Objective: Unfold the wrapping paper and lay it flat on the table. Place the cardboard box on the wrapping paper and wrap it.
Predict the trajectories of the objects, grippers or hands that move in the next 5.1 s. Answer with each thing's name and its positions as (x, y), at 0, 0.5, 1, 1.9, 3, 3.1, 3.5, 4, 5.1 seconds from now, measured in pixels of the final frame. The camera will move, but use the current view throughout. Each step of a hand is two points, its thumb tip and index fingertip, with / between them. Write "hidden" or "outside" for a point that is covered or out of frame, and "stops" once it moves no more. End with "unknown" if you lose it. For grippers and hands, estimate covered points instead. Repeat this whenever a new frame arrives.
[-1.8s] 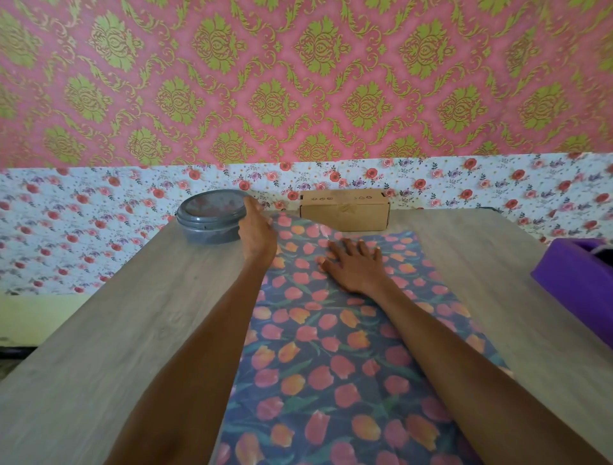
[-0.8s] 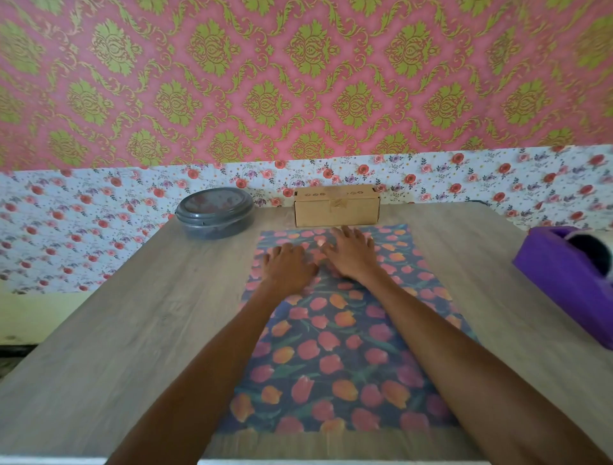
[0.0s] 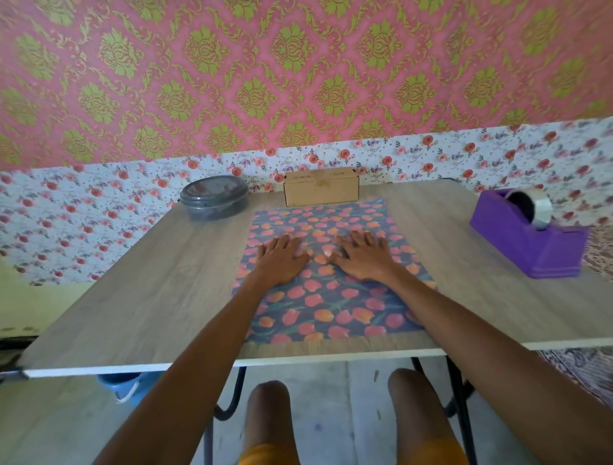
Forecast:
tulip-patterned wrapping paper: (324, 264) (324, 264) (324, 264) (334, 274) (329, 271) (330, 272) (331, 277) stops
brown cardboard box: (322, 187) (321, 184) (322, 183) (324, 209) (313, 226) (316, 231) (325, 239) (327, 242) (330, 246)
left hand: (307, 253)/(297, 237) (302, 194)/(287, 188) (296, 159)/(288, 174) (264, 209)/(269, 207) (266, 207)/(268, 201) (263, 214)/(267, 207) (260, 209)/(270, 215) (310, 246)/(317, 209) (319, 238)/(314, 235)
right hand: (327, 254)/(338, 236) (340, 184)/(354, 183) (344, 160)/(362, 169) (340, 191)/(360, 178) (352, 249)/(341, 209) (347, 255)/(337, 210) (358, 209)/(340, 187) (367, 213)/(349, 212) (402, 229)/(395, 213)

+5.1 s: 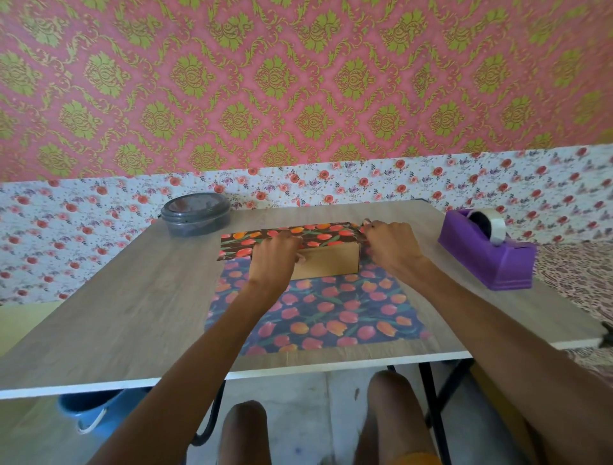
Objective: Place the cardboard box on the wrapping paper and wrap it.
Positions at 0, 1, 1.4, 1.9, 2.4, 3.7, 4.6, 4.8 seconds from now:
tulip-patterned wrapping paper: (311, 292) (313, 292) (313, 292) (309, 291) (310, 284) (308, 281) stops
left hand: (298, 253)/(294, 250) (309, 255)/(315, 224) (306, 256)/(300, 236) (291, 259)/(299, 247) (292, 257)/(300, 246) (281, 278)/(293, 243) (280, 276)/(293, 241) (281, 272)/(296, 245)
right hand: (375, 244)/(370, 230) (382, 228)/(374, 219) (398, 224)/(389, 211) (325, 249)/(320, 252) (329, 246)/(322, 248) (327, 258)/(327, 241) stops

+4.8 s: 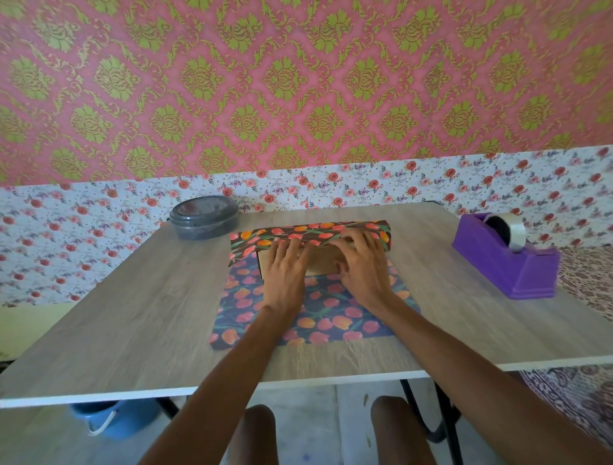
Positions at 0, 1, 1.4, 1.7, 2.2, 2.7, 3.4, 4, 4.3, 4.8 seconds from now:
tulip-patterned wrapping paper: (316, 287) (335, 293) (349, 293) (284, 296) (330, 287) (328, 286) (328, 292) (326, 291) (326, 291) (310, 289)
purple tape dispenser: (504, 257) (504, 257) (492, 247) (491, 252) (418, 245) stops
piece of clear tape: hidden hidden hidden hidden hidden hidden (432, 238) (442, 262) (443, 245) (338, 230)
left hand: (290, 278)/(306, 250) (320, 276)/(313, 248) (343, 277)/(315, 248) (343, 276)/(317, 248) (317, 280)/(314, 250) (307, 279)/(311, 249) (307, 283)/(310, 250) (308, 282)/(310, 250) (307, 279)/(310, 248) (292, 261)/(299, 228)
right hand: (341, 267)/(336, 243) (421, 261)/(422, 245) (488, 277)/(535, 244) (487, 270)/(538, 253) (410, 242)/(444, 244) (427, 237)/(430, 233) (440, 241)/(437, 239) (437, 260)/(446, 264) (439, 245)/(442, 248) (333, 234)/(357, 228)

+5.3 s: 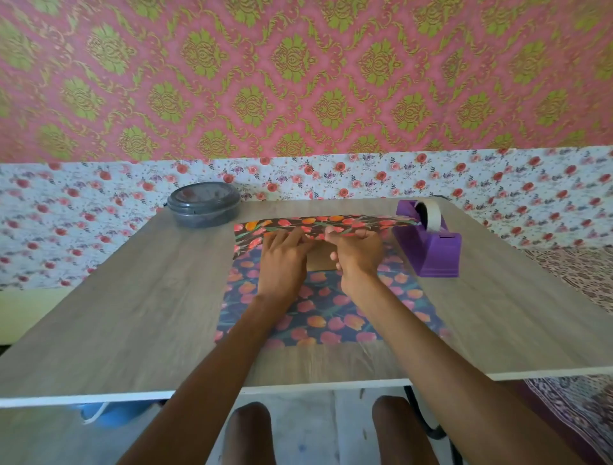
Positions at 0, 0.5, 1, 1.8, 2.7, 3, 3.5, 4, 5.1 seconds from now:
left hand: (293, 258)/(314, 245) (293, 256)/(313, 245) (305, 254)/(321, 231) (296, 247)/(330, 228) (296, 247)/(330, 232) (299, 244)/(332, 227) (289, 247)/(305, 226) (322, 276)/(328, 257) (443, 250)/(431, 239)
right hand: (327, 228)/(348, 235) (324, 234)/(334, 244) (326, 234)/(345, 245) (325, 235)/(340, 259) (357, 256)/(358, 251) (359, 252)/(372, 242) (355, 257)/(370, 260) (366, 267)/(371, 262) (448, 235)/(452, 235)

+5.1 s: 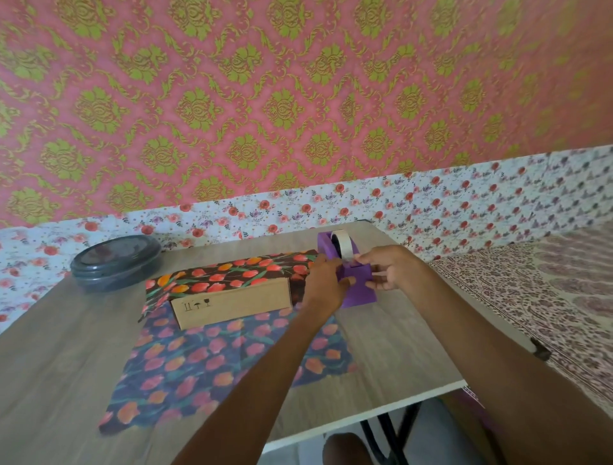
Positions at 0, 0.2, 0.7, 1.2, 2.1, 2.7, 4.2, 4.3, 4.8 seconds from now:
tulip-patterned wrapping paper: (230, 331) (230, 331) (230, 331) (230, 331) (256, 328) (258, 329) (262, 331) (263, 331) (240, 333)
piece of clear tape: hidden hidden (360, 265) (377, 275) (278, 276) (274, 276) (278, 276) (278, 278) (279, 283)
left hand: (353, 278)/(344, 268) (356, 280)/(346, 272) (359, 280)/(347, 271) (358, 281)/(344, 279) (248, 307)/(260, 287) (237, 316)/(262, 288) (241, 307)/(260, 275) (247, 295)/(264, 267) (258, 272)/(269, 275)
right hand: (355, 263)/(358, 263) (356, 263)/(359, 263) (361, 269)/(365, 269) (373, 275)/(378, 280) (277, 273)/(300, 265) (271, 272)/(296, 270) (279, 272)/(278, 285) (278, 275)/(280, 287) (277, 284)/(290, 284)

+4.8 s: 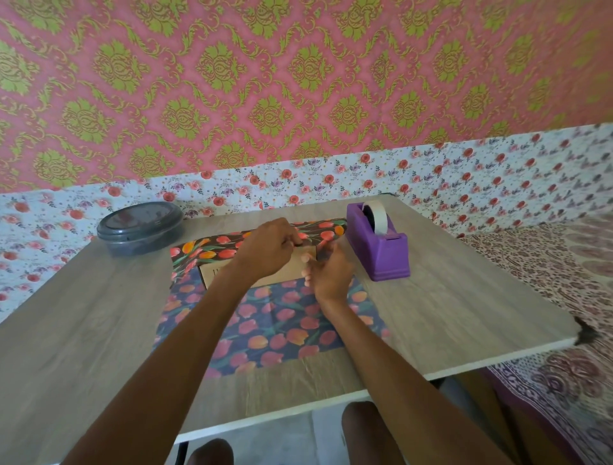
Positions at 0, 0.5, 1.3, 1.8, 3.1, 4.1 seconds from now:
piece of clear tape: hidden hidden hidden (393, 230) (306, 234) (215, 260)
left hand: (286, 240)/(297, 243) (299, 263)/(303, 226) (389, 255)/(376, 241) (391, 254)/(375, 241) (226, 260)/(234, 249) (188, 291)/(202, 274)
right hand: (303, 253)/(315, 254) (301, 269)/(306, 265) (384, 229)/(392, 235) (392, 235)/(400, 235) (304, 231)/(351, 198) (214, 255)/(265, 227)

